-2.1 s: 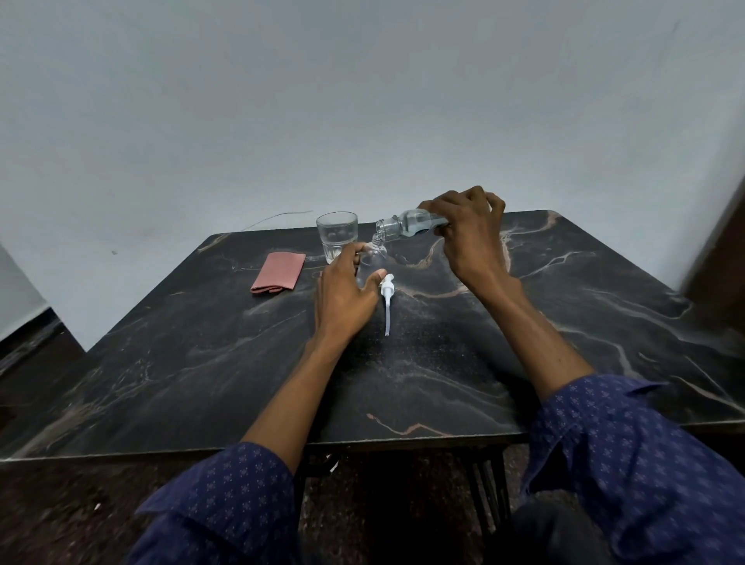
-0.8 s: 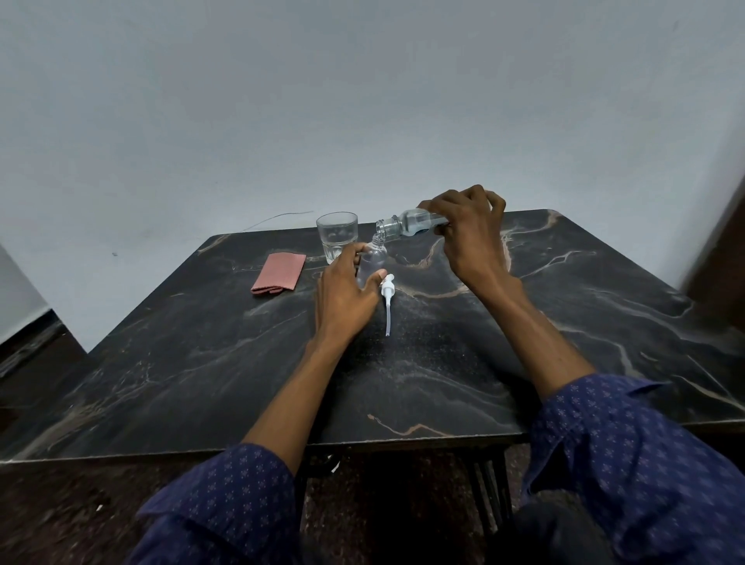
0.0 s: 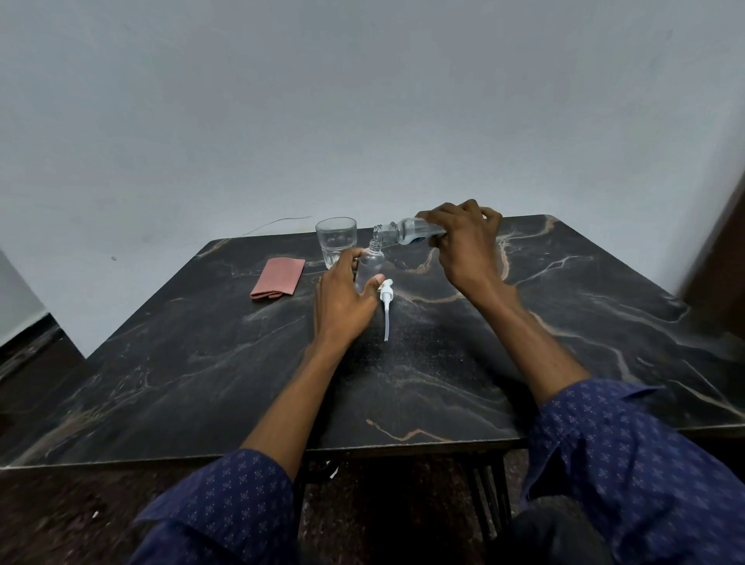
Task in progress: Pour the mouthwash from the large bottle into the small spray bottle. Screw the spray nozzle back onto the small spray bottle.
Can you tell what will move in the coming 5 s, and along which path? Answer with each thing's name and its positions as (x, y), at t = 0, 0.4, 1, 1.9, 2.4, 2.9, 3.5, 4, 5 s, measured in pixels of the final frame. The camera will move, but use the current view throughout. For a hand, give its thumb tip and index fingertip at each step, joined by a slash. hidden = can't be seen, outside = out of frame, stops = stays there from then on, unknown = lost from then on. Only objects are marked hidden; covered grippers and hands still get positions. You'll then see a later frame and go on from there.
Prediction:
large Listerine mouthwash bottle: (434, 228) (421, 237) (426, 243) (442, 236) stops
white spray nozzle with tube: (387, 294) (387, 294) (387, 294) (387, 294) (387, 293) (405, 213) (424, 195) (376, 237) (379, 238)
right hand: (439, 237)/(422, 213) (423, 252)/(417, 226) (419, 260)/(433, 236) (408, 232)/(415, 233) (381, 288)/(384, 283) (405, 212)/(409, 206) (424, 195)/(433, 188) (378, 249)/(383, 225) (375, 244)/(388, 246)

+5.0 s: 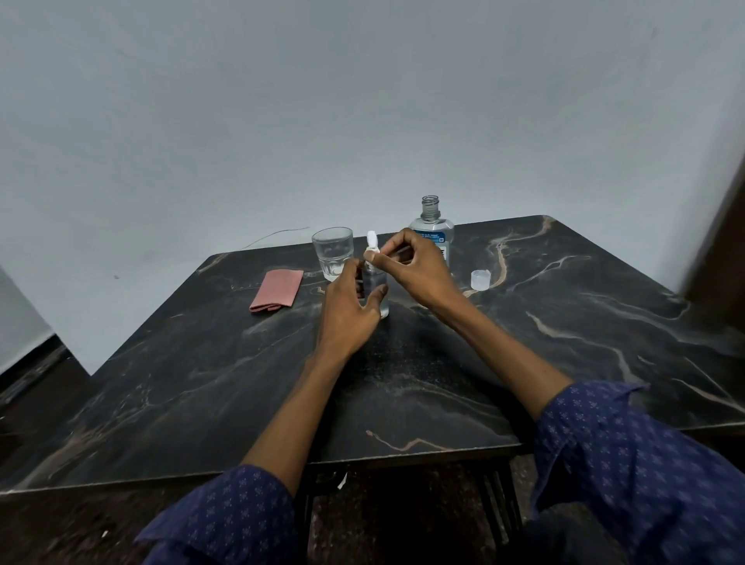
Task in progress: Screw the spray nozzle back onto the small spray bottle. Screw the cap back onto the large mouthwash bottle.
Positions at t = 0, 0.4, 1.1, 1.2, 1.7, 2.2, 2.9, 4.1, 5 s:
large Listerine mouthwash bottle: (433, 242) (433, 242) (433, 242) (433, 242) (433, 242) (433, 242) (433, 242) (451, 251) (445, 262)
small clear spray bottle: (376, 287) (375, 288) (383, 290) (385, 290) (386, 292) (367, 285) (356, 279) stops
white spray nozzle with tube: (372, 247) (370, 248) (376, 248) (379, 248) (378, 248) (361, 245) (352, 242) stops
translucent mouthwash cap: (480, 280) (480, 280) (480, 280) (480, 280) (480, 280) hidden hidden (461, 189) (438, 212)
left hand: (387, 286)/(370, 258) (386, 285)/(373, 258) (390, 290)/(380, 265) (388, 291)/(385, 264) (391, 291)/(384, 271) (379, 284)/(366, 262) (372, 276)/(332, 254) (456, 254)/(423, 217) (454, 261)/(419, 218)
right hand: (369, 252)/(382, 254) (374, 262)/(373, 247) (371, 259)/(378, 248) (373, 257)/(375, 248) (370, 262)/(380, 246) (415, 211)/(417, 213) (477, 270)/(468, 261) (459, 196)/(466, 186) (437, 215)/(434, 200)

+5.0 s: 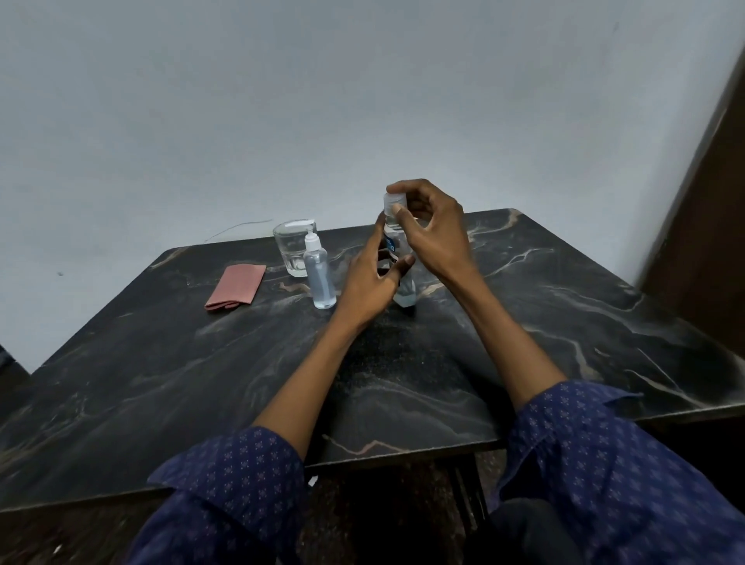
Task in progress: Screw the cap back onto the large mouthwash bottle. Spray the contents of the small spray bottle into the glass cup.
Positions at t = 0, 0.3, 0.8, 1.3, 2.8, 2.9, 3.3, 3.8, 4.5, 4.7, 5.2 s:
large Listerine mouthwash bottle: (399, 255) (401, 255) (401, 255) (400, 257) (404, 265) (405, 263) (403, 250) (408, 245) stops
left hand: (416, 253)/(381, 209) (413, 255)/(382, 210) (415, 254)/(379, 212) (409, 259)/(383, 216) (409, 272)/(391, 232) (411, 271)/(391, 232) (390, 258)/(385, 234) (404, 279)/(392, 250) (391, 277)/(387, 253) (380, 249)/(379, 238) (232, 248)/(238, 254)
right hand: (397, 206)/(394, 190) (402, 207)/(389, 189) (402, 195)/(403, 181) (396, 207)/(391, 190) (384, 210)/(380, 205) (383, 210)/(379, 207) (382, 248)/(398, 218) (399, 260)/(418, 228) (402, 268)/(424, 229) (379, 244)/(426, 200) (332, 201)/(352, 187)

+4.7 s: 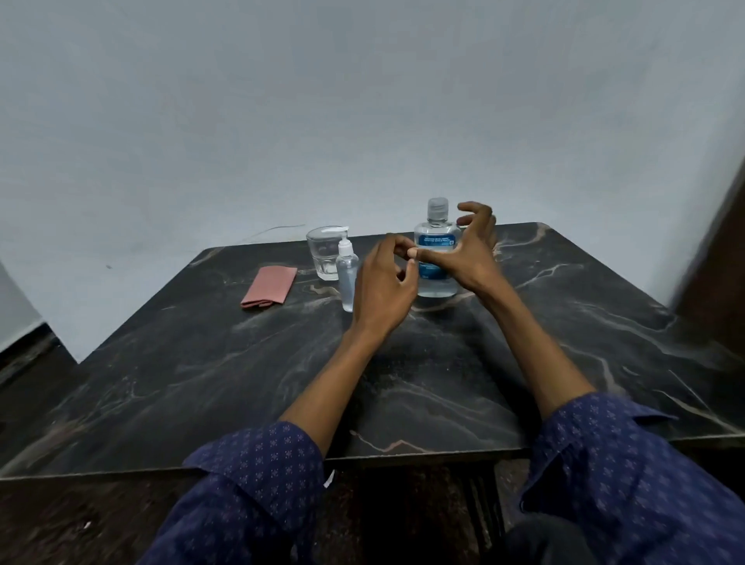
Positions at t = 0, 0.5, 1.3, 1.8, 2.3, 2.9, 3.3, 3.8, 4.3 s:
small clear spray bottle: (348, 281) (348, 281) (349, 281) (355, 279) (363, 286) (373, 287) (377, 290) (374, 288) (374, 284)
white spray nozzle with tube: (346, 243) (346, 243) (347, 242) (361, 238) (353, 241) (357, 245) (354, 251) stops
clear glass cup: (327, 253) (327, 253) (328, 252) (322, 271) (313, 286) (319, 289) stops
left hand: (412, 259)/(412, 248) (275, 252)/(279, 258) (343, 249)/(309, 237) (341, 268)/(307, 257) (328, 287)/(303, 269) (337, 290)/(314, 264) (340, 292)/(319, 261) stops
right hand: (411, 254)/(459, 214) (371, 212)/(390, 199) (341, 283)/(360, 224) (344, 272)/(365, 229) (349, 279)/(354, 218) (360, 273)/(349, 221) (354, 270)/(342, 226) (349, 273)/(342, 249) (349, 266)/(337, 233)

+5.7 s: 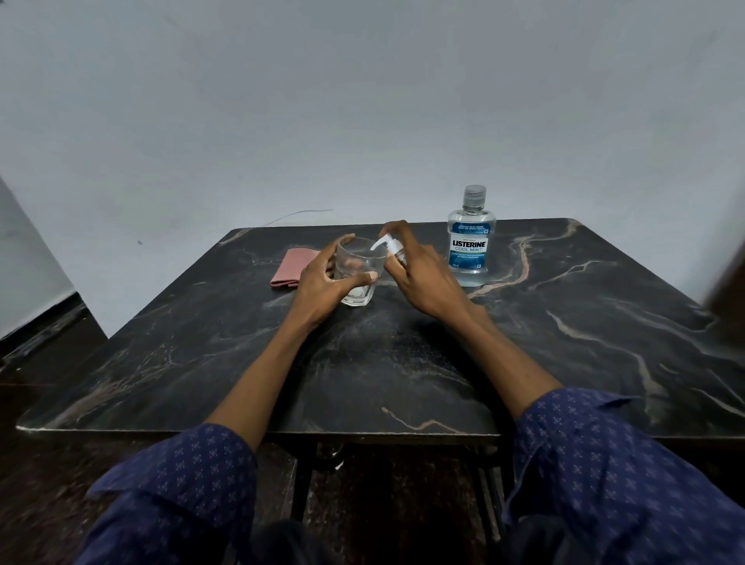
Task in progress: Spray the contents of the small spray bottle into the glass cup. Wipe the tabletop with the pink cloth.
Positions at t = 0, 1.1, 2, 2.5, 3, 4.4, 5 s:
small clear spray bottle: (409, 273) (407, 270) (405, 276) (401, 270) (403, 249) (407, 242) (407, 242)
white spray nozzle with tube: (392, 245) (391, 235) (405, 233) (401, 230) (404, 211) (408, 207) (408, 207)
clear glass cup: (359, 271) (357, 272) (355, 272) (357, 269) (367, 247) (364, 239) (364, 239)
left hand: (379, 275)/(358, 236) (377, 272)/(355, 239) (374, 276)/(349, 248) (376, 284)/(350, 257) (382, 261)/(368, 239) (442, 272)/(452, 259) (450, 268)/(457, 247)
right hand: (387, 255)/(387, 235) (388, 250)/(391, 215) (382, 276)/(412, 247) (390, 277)/(408, 258) (400, 253)/(412, 239) (472, 264)/(496, 254) (477, 250)/(481, 250)

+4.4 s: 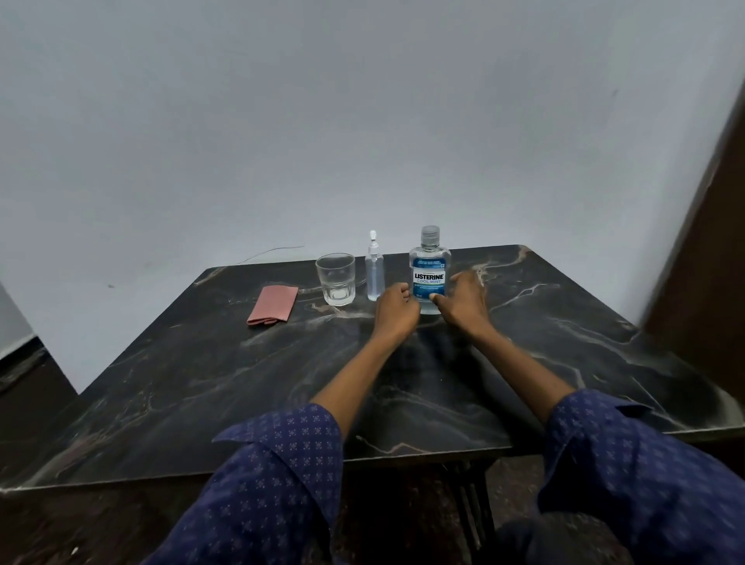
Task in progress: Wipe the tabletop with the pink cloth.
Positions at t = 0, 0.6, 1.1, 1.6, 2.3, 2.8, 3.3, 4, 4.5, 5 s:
pink cloth: (272, 305) (272, 305) (272, 305) (272, 305) (286, 307) (294, 291) (327, 317) (295, 298) (328, 359) (422, 337)
left hand: (406, 303)/(415, 291) (414, 299)/(419, 279) (368, 297)/(382, 294) (278, 319)/(250, 300) (283, 319)/(276, 302) (274, 294)/(277, 295) (301, 295)/(290, 297) (251, 295)/(261, 281) (256, 343)/(264, 333) (281, 346)/(283, 339)
right hand: (433, 295)/(454, 284) (438, 281)/(442, 280) (395, 284)/(398, 284) (310, 306)/(299, 310) (327, 322)/(308, 316) (317, 312)/(313, 308) (339, 302)/(348, 299) (315, 315)/(308, 306) (280, 376)/(282, 345) (390, 334)/(395, 313)

